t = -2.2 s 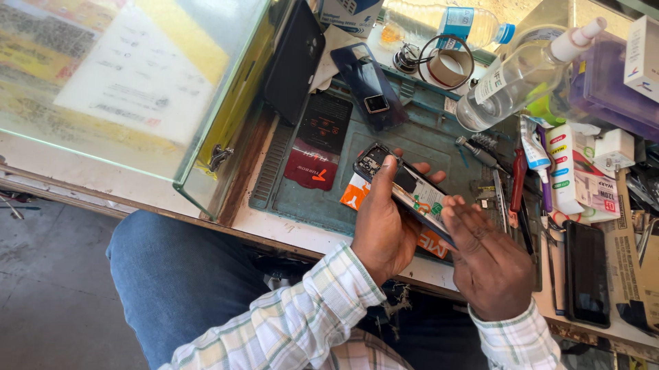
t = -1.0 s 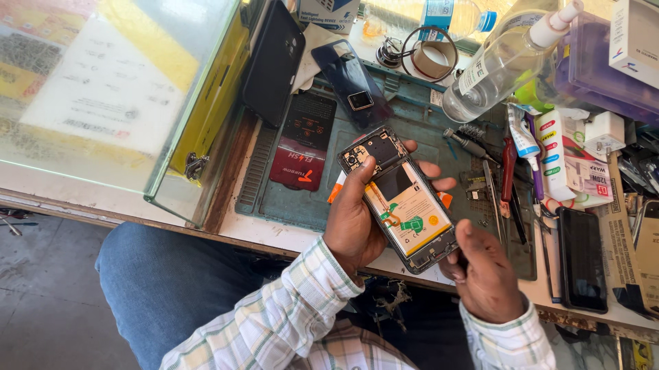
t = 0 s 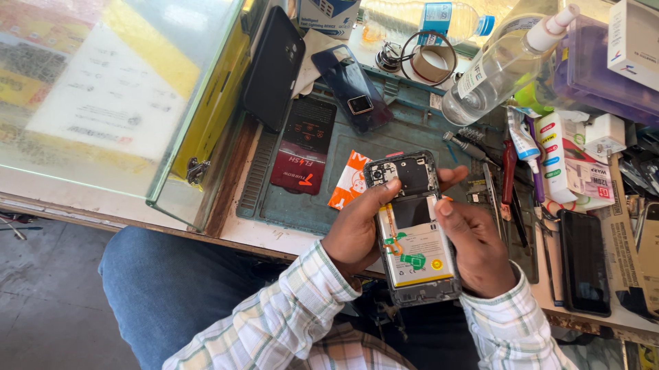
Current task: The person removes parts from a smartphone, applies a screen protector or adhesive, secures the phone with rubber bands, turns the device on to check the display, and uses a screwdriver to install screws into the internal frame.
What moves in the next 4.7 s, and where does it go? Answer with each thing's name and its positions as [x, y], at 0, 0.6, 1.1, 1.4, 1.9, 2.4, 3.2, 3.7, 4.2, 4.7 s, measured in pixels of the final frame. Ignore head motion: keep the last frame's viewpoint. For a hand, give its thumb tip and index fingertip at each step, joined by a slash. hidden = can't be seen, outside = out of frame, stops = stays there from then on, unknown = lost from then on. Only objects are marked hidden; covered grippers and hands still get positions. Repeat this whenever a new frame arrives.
smartphone with exposed battery: [413, 228] [415, 233] [416, 248] [416, 264] [428, 201] [431, 197] [431, 218] [425, 216] [411, 214] [398, 208]
left hand: [393, 180]/[448, 174] [392, 167]/[430, 198] [404, 181]/[439, 204] [426, 203]/[432, 234] [468, 153]/[410, 184] [428, 189]/[419, 183] [413, 216]/[410, 210] [412, 226]/[416, 196] [394, 215]/[400, 204] [369, 200]/[374, 187]
right hand: [446, 206]/[424, 223] [476, 185]/[462, 216] [482, 169]/[444, 184] [454, 191]/[460, 217] [493, 162]/[463, 169] [482, 207]/[469, 180] [445, 239]/[451, 201] [434, 224]/[434, 210] [411, 221]/[420, 207] [410, 217]/[415, 205]

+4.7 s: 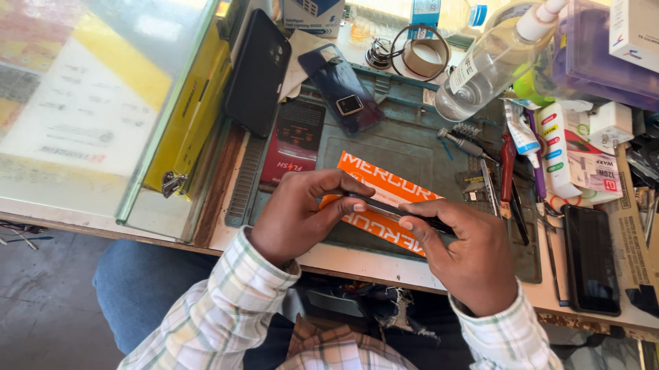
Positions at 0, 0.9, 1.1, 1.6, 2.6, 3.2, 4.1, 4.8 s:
smartphone with exposed battery: [391, 211] [380, 202] [387, 203] [412, 237] [427, 242] [420, 240] [432, 189] [407, 177]
left hand: [362, 203]/[366, 191] [361, 199]/[366, 187] [359, 206]/[370, 155] [364, 232]/[399, 211] [380, 244]/[388, 224] [388, 223]/[417, 215] [392, 205]/[401, 182] [390, 192]/[393, 176]
right hand: [405, 220]/[410, 207] [387, 215]/[394, 186] [407, 213]/[407, 193] [436, 241]/[427, 222] [444, 249]/[433, 243] [422, 270]/[405, 254] [417, 229]/[425, 198] [414, 234]/[423, 206]

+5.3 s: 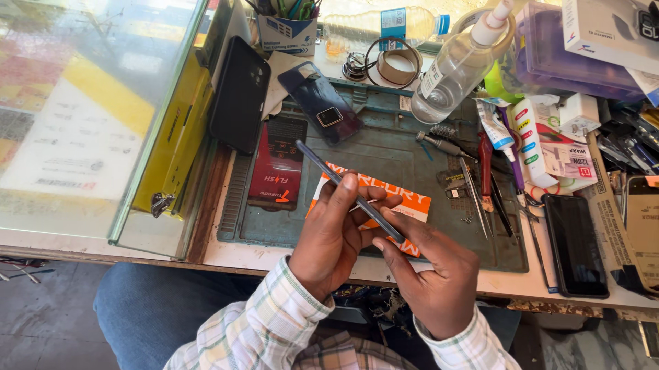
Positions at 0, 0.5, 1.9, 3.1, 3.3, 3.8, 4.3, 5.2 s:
smartphone with exposed battery: [352, 193] [347, 193] [346, 195] [345, 221] [350, 222] [347, 228] [343, 227] [343, 224]
left hand: [344, 177]/[367, 186] [335, 176]/[371, 194] [320, 173]/[358, 180] [336, 237]/[383, 173] [340, 241]/[381, 166] [334, 208]/[368, 171] [358, 216]/[366, 172] [352, 208]/[369, 173]
right hand: [381, 243]/[390, 208] [380, 234]/[390, 201] [415, 228]/[409, 210] [407, 250]/[376, 237] [406, 254]/[382, 240] [400, 260]/[383, 241] [397, 263]/[382, 240] [393, 262]/[379, 242]

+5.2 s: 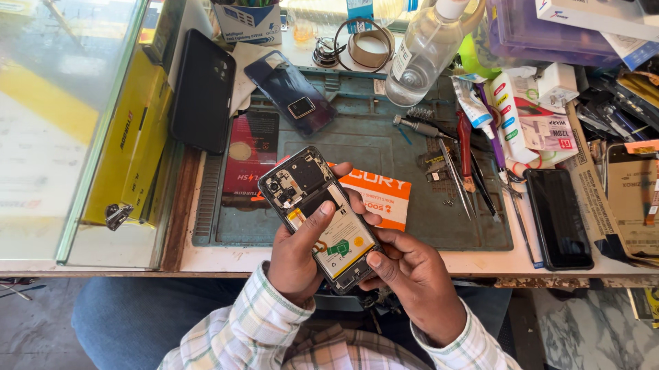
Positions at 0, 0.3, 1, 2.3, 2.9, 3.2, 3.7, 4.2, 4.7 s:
smartphone with exposed battery: [321, 219] [320, 218] [316, 215] [331, 227] [336, 238] [310, 225] [298, 217] [355, 242] [369, 306]
red rubber band: hidden hidden hidden [457, 179] [378, 206] [385, 221] hidden hidden hidden
left hand: [326, 203]/[344, 165] [326, 201]/[340, 165] [321, 201]/[337, 165] [333, 210]/[363, 180] [339, 223]/[372, 180] [306, 203]/[334, 167] [290, 201]/[309, 157] [195, 322]/[314, 164] [412, 310]/[417, 312]
right hand: [376, 254]/[362, 234] [375, 256]/[367, 232] [553, 185]/[550, 182] [473, 194]/[470, 186] [387, 212]/[382, 208] [390, 230]/[385, 214] [387, 244]/[364, 228] [434, 255]/[414, 233] [429, 275]/[405, 256]

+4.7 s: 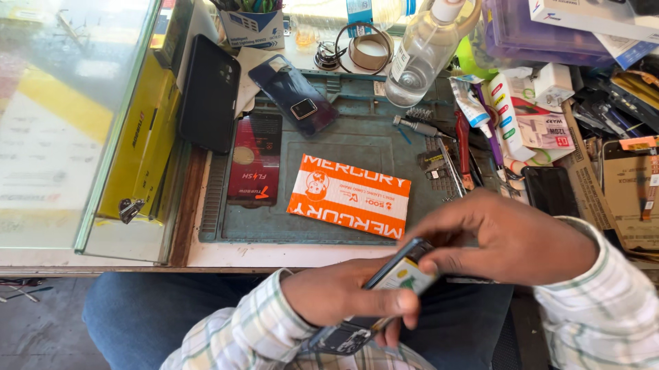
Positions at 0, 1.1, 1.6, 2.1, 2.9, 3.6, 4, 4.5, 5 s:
smartphone with exposed battery: [373, 296] [383, 223] [390, 202] [388, 177] [393, 182] [377, 173] [374, 170] [346, 154] [362, 238]
red rubber band: hidden hidden hidden [420, 160] [406, 155] hidden hidden [419, 161] [414, 164]
left hand: [414, 298]/[420, 302] [383, 246]/[412, 159] [393, 225]/[384, 136] [413, 199]/[354, 133] [396, 193]/[349, 136] [396, 197]/[338, 129] [394, 192]/[335, 125] [372, 190]/[370, 144] [350, 238]/[415, 218]
right hand: [430, 266]/[407, 248] [441, 236]/[425, 217] [410, 253]/[421, 202] [390, 196]/[408, 165] [371, 184]/[391, 154] [380, 191]/[398, 158] [387, 190]/[395, 155] [435, 178]/[438, 148] [423, 175]/[413, 171]

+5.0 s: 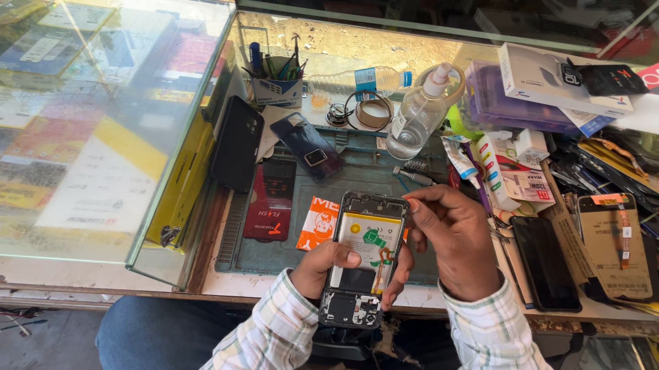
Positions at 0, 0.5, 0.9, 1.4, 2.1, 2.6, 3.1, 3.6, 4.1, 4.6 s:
smartphone with exposed battery: [364, 259] [380, 247] [350, 246] [378, 255] [350, 244] [355, 252] [352, 249] [382, 261] [381, 243] [356, 261]
red rubber band: [408, 199] [411, 215] [413, 229] [428, 230] [402, 243] [365, 229] [414, 236] [428, 244] [382, 248] [366, 233]
left hand: [353, 257]/[408, 244] [376, 271]/[390, 225] [344, 254]/[383, 231] [363, 295]/[388, 233] [346, 268]/[375, 203] [343, 258]/[389, 254] [346, 258]/[387, 242] [370, 299]/[404, 232] [364, 275]/[379, 211] [347, 263]/[394, 259]
right hand: [415, 208]/[408, 205] [411, 252]/[392, 203] [487, 230]/[473, 248] [541, 184]/[430, 168] [437, 258]/[442, 265] [399, 259]/[396, 219] [516, 242]/[498, 266] [536, 211]/[433, 194] [394, 290]/[393, 276] [412, 238]/[421, 223]

